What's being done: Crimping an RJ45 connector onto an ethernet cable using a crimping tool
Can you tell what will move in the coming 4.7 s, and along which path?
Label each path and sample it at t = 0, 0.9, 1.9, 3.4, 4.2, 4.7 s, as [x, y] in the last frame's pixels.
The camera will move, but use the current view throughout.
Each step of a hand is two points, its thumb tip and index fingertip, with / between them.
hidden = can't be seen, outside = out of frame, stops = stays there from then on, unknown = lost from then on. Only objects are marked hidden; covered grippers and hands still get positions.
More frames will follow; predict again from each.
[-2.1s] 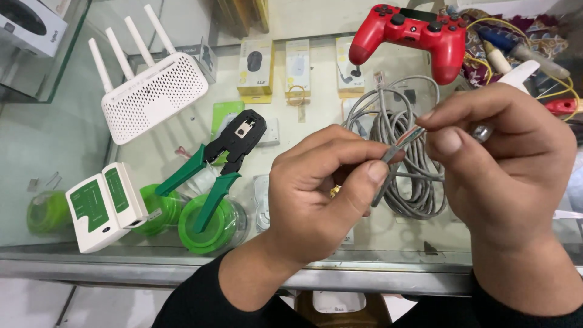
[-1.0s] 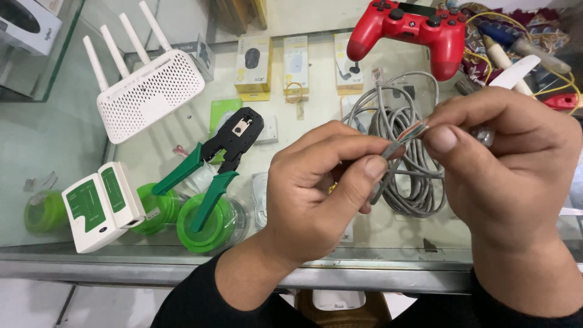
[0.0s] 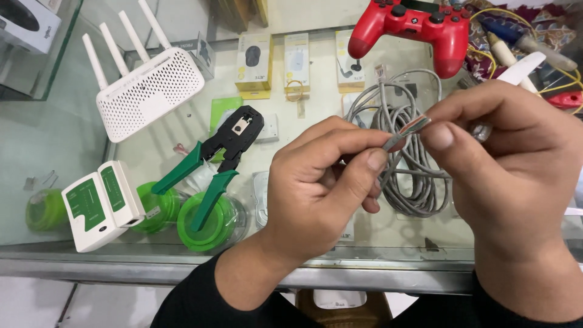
clear RJ45 connector: [481, 132] [472, 133] [473, 132] [498, 79] [448, 120] [452, 119]
left hand: [377, 154]/[389, 141] [381, 153]/[393, 137] [387, 154]/[396, 138] [370, 150]/[386, 142] [365, 144]/[379, 133] [371, 142]/[383, 132]
right hand: [429, 122]/[432, 121] [415, 127]/[427, 123] [423, 129]/[430, 126] [482, 106]/[482, 66] [407, 122]/[414, 114] [412, 124]/[416, 129]

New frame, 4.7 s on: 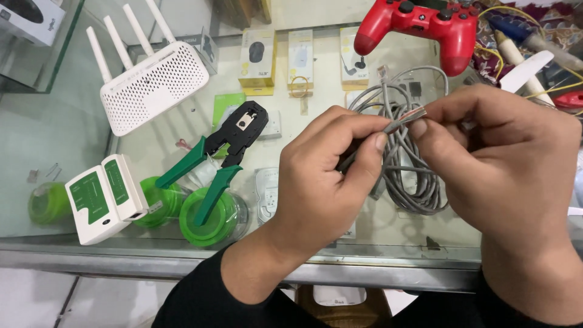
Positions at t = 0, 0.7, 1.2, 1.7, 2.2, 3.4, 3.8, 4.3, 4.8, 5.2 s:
clear RJ45 connector: [460, 115] [465, 114] [471, 115] [468, 120] [426, 89] [420, 99] [433, 90] [420, 100] [418, 102] [416, 104]
left hand: [379, 136]/[391, 126] [375, 132]/[389, 122] [377, 135]/[391, 123] [373, 136]/[389, 126] [366, 134]/[377, 132] [367, 131]/[374, 132] [371, 133]/[381, 132] [367, 134]/[378, 129] [364, 132]/[376, 131] [362, 131]/[372, 129]
right hand: [419, 120]/[423, 125] [418, 117]/[420, 108] [420, 114]/[424, 109] [420, 115]/[420, 115] [440, 90]/[432, 70] [434, 102]/[434, 82] [448, 91]/[453, 73] [437, 100]/[425, 72] [434, 103]/[427, 81] [434, 105]/[423, 79]

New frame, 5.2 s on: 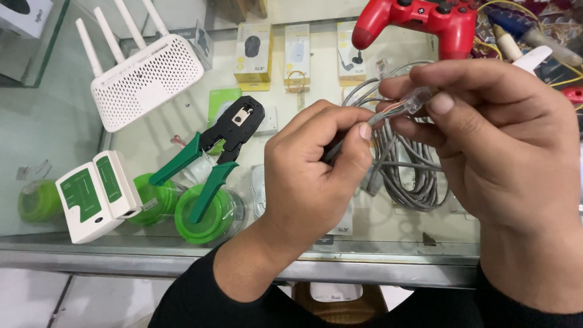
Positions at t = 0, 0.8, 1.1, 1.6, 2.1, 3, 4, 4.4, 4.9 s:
gray ethernet cable: [406, 155] [404, 155] [406, 154] [405, 153] [406, 156] [399, 160] [403, 163] [414, 160] [397, 176]
clear RJ45 connector: [416, 99] [412, 101] [408, 100] [410, 99] [405, 102] [395, 108] [395, 109] [422, 101] [422, 116]
left hand: [362, 126]/[372, 124] [360, 124]/[370, 125] [363, 124]/[370, 124] [366, 124]/[372, 125] [369, 124]/[374, 121] [363, 126]/[368, 128] [368, 132]/[377, 128] [383, 138]/[386, 120] [378, 145]/[388, 138]
right hand: [435, 99]/[424, 73] [428, 102]/[417, 80] [426, 102]/[418, 81] [424, 99]/[420, 79] [423, 106]/[415, 79] [413, 115]/[405, 90] [409, 113]/[401, 85] [426, 114]/[424, 65] [422, 129]/[402, 121]

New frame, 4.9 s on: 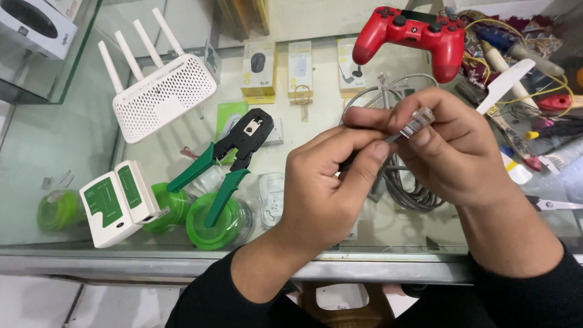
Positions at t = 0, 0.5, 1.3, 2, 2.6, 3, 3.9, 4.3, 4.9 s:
gray ethernet cable: [398, 173] [403, 175] [397, 169] [394, 169] [393, 171] [390, 175] [421, 150] [388, 185] [393, 173]
clear RJ45 connector: [417, 122] [413, 120] [404, 120] [396, 121] [392, 119] [395, 119] [366, 108] [393, 49] [419, 51]
left hand: [381, 147]/[389, 142] [383, 143]/[388, 142] [379, 143]/[388, 139] [381, 145]/[388, 144] [372, 137]/[387, 125] [373, 136]/[385, 123] [355, 133]/[357, 118] [263, 190]/[202, 143] [219, 190]/[197, 153]
right hand: [418, 133]/[400, 127] [414, 133]/[395, 121] [420, 116]/[395, 92] [408, 116]/[385, 99] [406, 119]/[384, 99] [408, 120]/[386, 113] [347, 167]/[350, 127] [401, 126]/[376, 125] [425, 115]/[390, 113]

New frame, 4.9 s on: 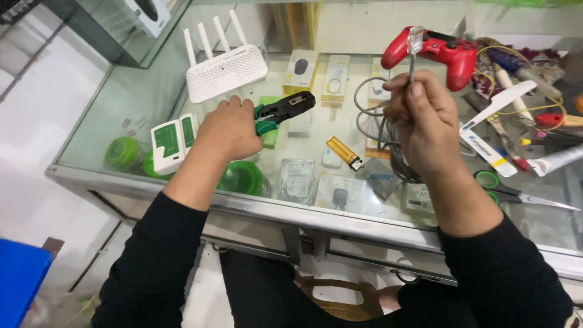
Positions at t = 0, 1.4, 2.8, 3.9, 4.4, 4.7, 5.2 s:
gray ethernet cable: [390, 130] [398, 112] [398, 91] [416, 79] [414, 77] [413, 75] [409, 71]
clear RJ45 connector: [415, 40] [436, 53] [412, 66] [394, 83] [384, 90] [389, 90] [393, 93]
black crimping tool with green handles: [271, 115] [333, 72] [312, 91] stops
left hand: [257, 140]/[245, 112] [329, 101]/[321, 55] [322, 110]/[290, 90] [395, 85]/[407, 77] [389, 92]/[398, 84] [394, 98]/[400, 84] [401, 99]/[408, 84]
right hand: [416, 85]/[393, 85] [459, 64]/[438, 98] [411, 99]/[399, 99] [411, 102]/[398, 116] [403, 106]/[398, 119] [402, 101]/[397, 118] [410, 102]/[402, 106]

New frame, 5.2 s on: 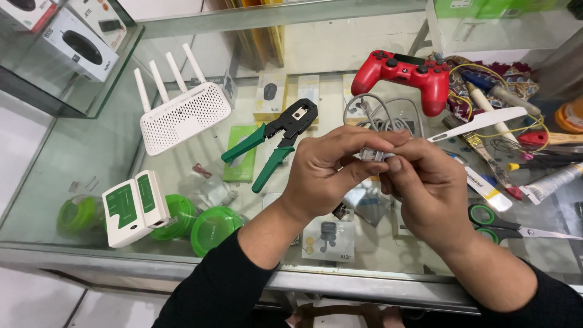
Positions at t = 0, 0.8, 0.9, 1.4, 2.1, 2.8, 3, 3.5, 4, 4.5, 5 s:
gray ethernet cable: [387, 125] [382, 129] [384, 128] [386, 129] [385, 132] [373, 166] [387, 160] [382, 152] [389, 155] [390, 158] [394, 161]
clear RJ45 connector: [372, 154] [369, 140] [369, 139] [369, 139] [369, 141] [412, 99] [417, 92] [414, 95] [458, 91] [452, 99] [452, 104]
black crimping tool with green handles: [278, 132] [278, 132] [278, 132] [278, 132] [278, 132] [278, 132] [278, 138] [274, 83] [324, 103] [321, 102] [303, 105]
left hand: [383, 165]/[389, 149] [382, 150]/[382, 138] [380, 147]/[380, 138] [383, 149]/[381, 139] [380, 154]/[372, 143] [290, 185]/[249, 124] [283, 188]/[246, 145] [281, 135]/[258, 107] [299, 128]/[276, 70] [313, 124]/[268, 74] [295, 177]/[341, 128]
right hand: [393, 161]/[384, 163] [395, 152]/[390, 175] [393, 150]/[390, 177] [392, 150]/[386, 175] [394, 153]/[384, 179] [420, 133]/[407, 144] [439, 122]/[412, 126] [427, 125]/[400, 124] [465, 120]/[448, 115] [458, 122]/[440, 133] [456, 122]/[441, 133]

